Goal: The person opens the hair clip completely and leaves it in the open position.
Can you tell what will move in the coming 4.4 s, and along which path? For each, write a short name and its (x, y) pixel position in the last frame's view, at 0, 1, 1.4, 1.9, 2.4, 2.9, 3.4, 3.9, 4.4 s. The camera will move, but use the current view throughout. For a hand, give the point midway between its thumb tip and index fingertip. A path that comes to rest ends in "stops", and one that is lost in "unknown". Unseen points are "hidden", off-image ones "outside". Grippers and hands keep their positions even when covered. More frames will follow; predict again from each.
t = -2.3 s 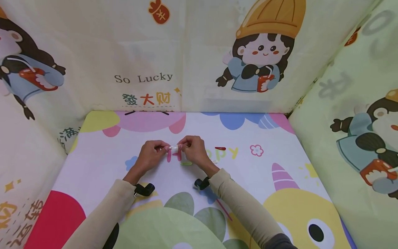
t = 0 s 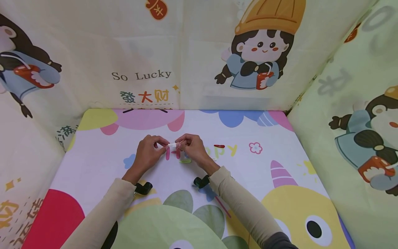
left hand: (166, 146) (166, 149) (166, 151) (166, 152) (166, 152) (164, 149) (172, 152) (177, 158) (179, 162)
right hand: (175, 144) (174, 149) (173, 151) (172, 152) (173, 152) (176, 150) (185, 151) (188, 156) (188, 161)

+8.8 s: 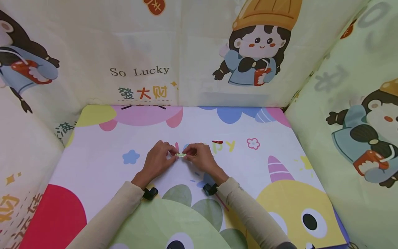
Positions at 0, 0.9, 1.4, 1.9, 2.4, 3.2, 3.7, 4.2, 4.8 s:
left hand: (176, 156) (175, 159) (177, 153) (182, 146) (188, 145) (187, 145) stops
right hand: (182, 157) (181, 159) (188, 151) (196, 144) (195, 147) (196, 145) (194, 143) stops

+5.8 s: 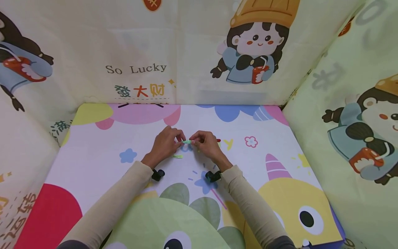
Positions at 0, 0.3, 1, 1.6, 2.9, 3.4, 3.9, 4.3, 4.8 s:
left hand: (183, 143) (183, 143) (182, 145) (184, 143) (203, 153) stops
right hand: (190, 142) (189, 144) (189, 145) (195, 142) (210, 153) stops

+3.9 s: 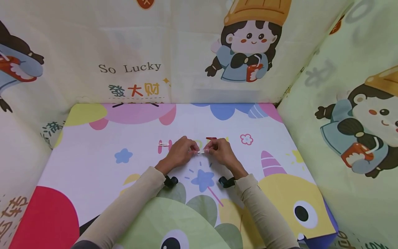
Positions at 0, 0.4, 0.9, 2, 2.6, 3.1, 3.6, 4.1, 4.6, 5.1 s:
left hand: (197, 154) (197, 154) (198, 154) (198, 156) (199, 152) (204, 141) (207, 137) (208, 138) (206, 138) (204, 140)
right hand: (205, 151) (205, 152) (205, 152) (203, 156) (207, 152) (215, 141) (216, 138) (215, 139) stops

